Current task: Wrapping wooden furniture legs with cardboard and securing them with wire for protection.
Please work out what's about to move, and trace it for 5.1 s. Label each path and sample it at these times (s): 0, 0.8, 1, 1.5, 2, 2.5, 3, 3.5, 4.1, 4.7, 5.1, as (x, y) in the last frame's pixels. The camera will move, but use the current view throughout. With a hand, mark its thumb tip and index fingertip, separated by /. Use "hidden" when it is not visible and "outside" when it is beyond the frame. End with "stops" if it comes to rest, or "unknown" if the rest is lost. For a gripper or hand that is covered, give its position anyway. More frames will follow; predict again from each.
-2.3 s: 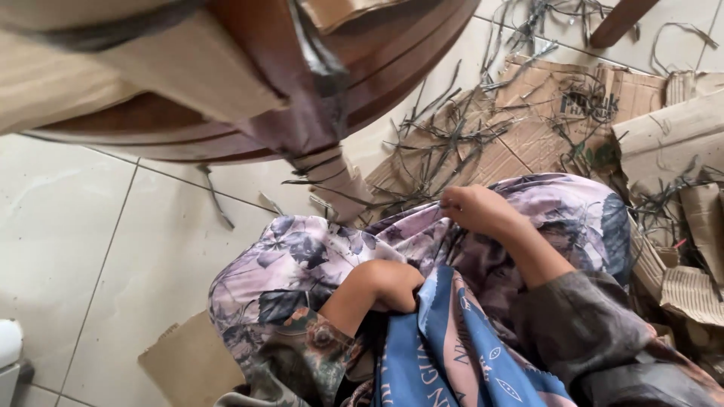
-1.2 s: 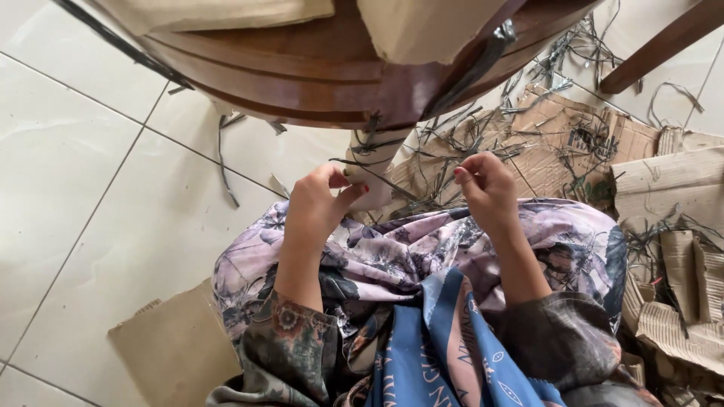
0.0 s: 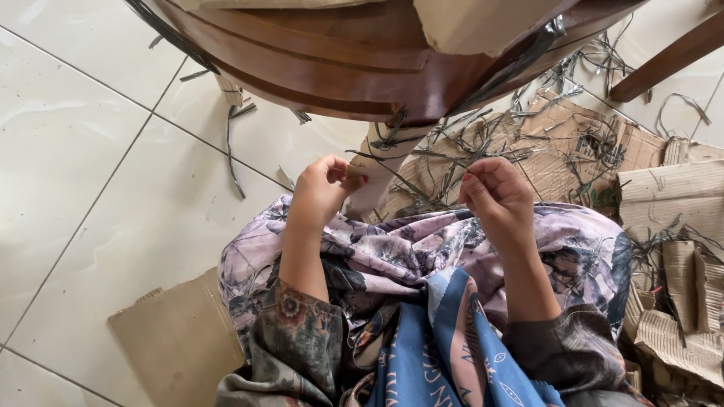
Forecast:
dark gray tying strand: (416, 196) (365, 177) (362, 174) (363, 177) (364, 184) (388, 196) (386, 195) (357, 163) (390, 212) (378, 209) (379, 189)
left hand: (369, 183)/(356, 177) (368, 169)/(357, 124) (364, 169)/(364, 142) (365, 167)/(360, 177) (366, 171)/(366, 182) (377, 191)/(374, 193) (376, 196)/(373, 200) (340, 176)/(342, 189) (383, 221)/(394, 202) (380, 208)/(385, 212) (378, 185)/(379, 187)
right hand: (468, 174)/(467, 172) (410, 160)/(404, 160) (406, 160)/(401, 163) (423, 159)/(420, 160) (385, 193)/(381, 190) (395, 204)/(394, 202) (395, 209)/(390, 210) (397, 213)/(391, 214) (394, 227)/(389, 226) (387, 208)/(386, 208) (385, 196)/(374, 202)

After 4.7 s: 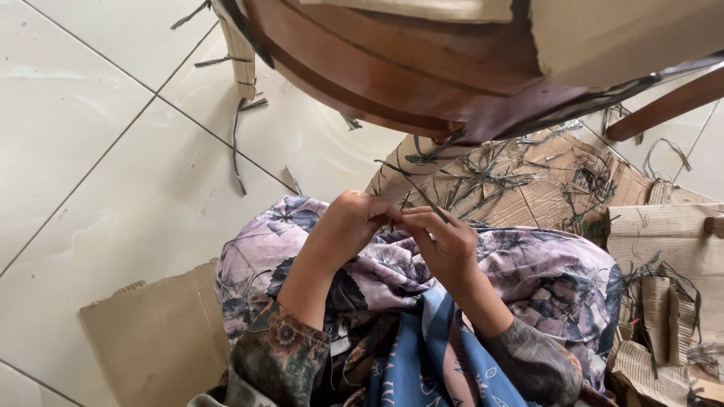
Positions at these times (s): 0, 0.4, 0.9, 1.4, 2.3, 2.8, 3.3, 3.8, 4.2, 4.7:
dark gray tying strand: (393, 220) (396, 200) (389, 207) (382, 192) (386, 184) (396, 191) (389, 200) (391, 202) (389, 188) (389, 184)
left hand: (393, 219)/(398, 224) (395, 196)/(396, 198) (380, 209)/(391, 215) (378, 198)/(386, 200) (366, 145)/(373, 168) (385, 192)/(386, 199) (390, 196)/(392, 186) (395, 197)/(396, 191) (387, 200)/(391, 187) (387, 189)/(388, 187)
right hand: (402, 220)/(401, 220) (401, 208)/(390, 213) (399, 215)/(394, 219) (393, 217)/(391, 202) (416, 203)/(417, 208) (409, 205)/(410, 216) (361, 227)/(366, 233) (415, 206)/(410, 202) (389, 198)/(387, 200) (391, 197)/(392, 196)

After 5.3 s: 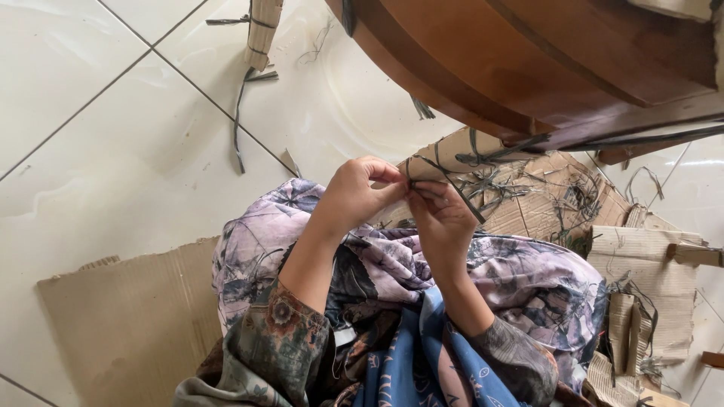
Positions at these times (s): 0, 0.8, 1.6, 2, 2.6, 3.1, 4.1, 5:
dark gray tying strand: hidden hidden hidden hidden hidden (478, 236) (498, 243) (467, 312)
left hand: (415, 187)/(405, 183) (413, 191)/(411, 184) (395, 177)/(393, 175) (368, 188)/(369, 185) (436, 251)/(449, 230) (459, 237)/(445, 197) (476, 265)/(483, 259) (435, 265)/(388, 266)
right hand: (410, 195)/(414, 187) (413, 191)/(415, 192) (423, 198)/(420, 205) (485, 221)/(483, 220) (489, 241)/(485, 234) (489, 250)/(485, 240) (518, 229)/(512, 227) (548, 377)/(542, 377)

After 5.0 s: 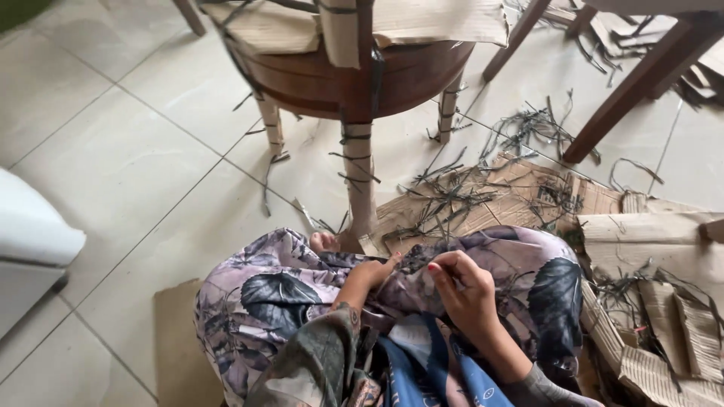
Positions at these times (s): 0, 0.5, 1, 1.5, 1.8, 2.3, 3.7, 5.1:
dark gray tying strand: (416, 269) (405, 277) (390, 192) (394, 191) (392, 191) (386, 196) (358, 188) (357, 200)
left hand: (403, 251)/(380, 270) (383, 298)/(380, 303) (338, 203)/(333, 192) (357, 198)/(343, 192) (360, 198)/(356, 195) (361, 199)/(356, 198) (353, 183)/(354, 186) (359, 203)/(362, 200)
right hand: (434, 266)/(435, 271) (427, 260)/(427, 257) (426, 195)/(424, 194) (424, 195)/(423, 196) (421, 196)/(420, 196) (412, 203)/(411, 202) (393, 185)/(390, 188) (357, 200)/(356, 202)

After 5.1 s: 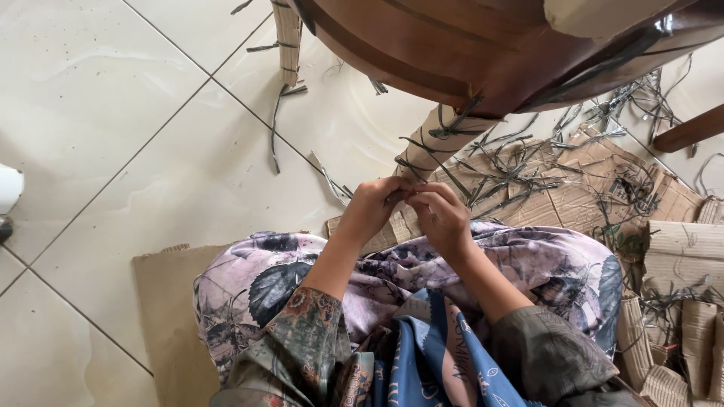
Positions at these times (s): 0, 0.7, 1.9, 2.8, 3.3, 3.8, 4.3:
dark gray tying strand: (407, 192) (402, 195) (398, 180) (405, 180) (407, 179) (406, 187) (397, 192)
left hand: (407, 194)/(412, 191) (403, 185)/(398, 178) (364, 156)/(371, 166) (378, 168)/(387, 176) (403, 171)/(393, 172) (399, 179)/(396, 178) (402, 189)/(401, 178)
right hand: (409, 196)/(408, 199) (402, 198)/(403, 199) (432, 188)/(428, 186) (425, 188)/(423, 189) (423, 197)/(418, 195) (408, 209)/(408, 204) (384, 210)/(387, 207)

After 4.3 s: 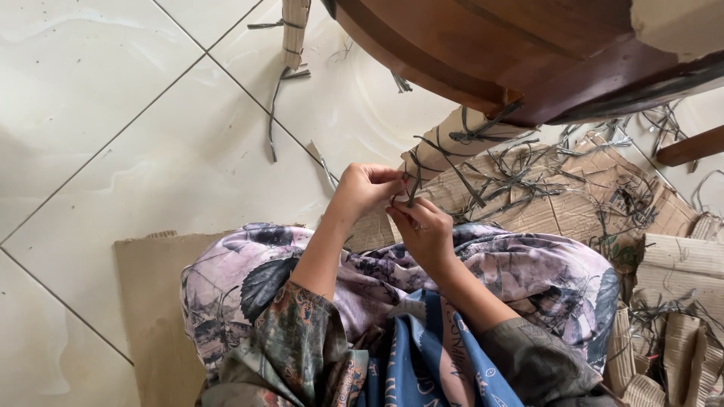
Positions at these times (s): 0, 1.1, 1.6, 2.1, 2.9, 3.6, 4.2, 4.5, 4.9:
dark gray tying strand: (402, 190) (402, 177) (404, 178) (400, 178) (403, 176) (394, 172) stops
left hand: (408, 187)/(407, 175) (401, 185)/(408, 176) (404, 184)/(406, 177) (391, 185)/(403, 181) (398, 174)/(396, 172) (346, 193)/(340, 184) (433, 249)/(438, 231) (448, 244)/(454, 225) (483, 223)/(488, 212)
right hand: (388, 209)/(392, 206) (410, 181)/(401, 185) (405, 175)/(407, 177) (403, 184)/(401, 179) (405, 189)/(407, 182) (491, 247)/(489, 234) (447, 270)/(440, 263) (463, 285)/(462, 272) (484, 269)/(483, 261)

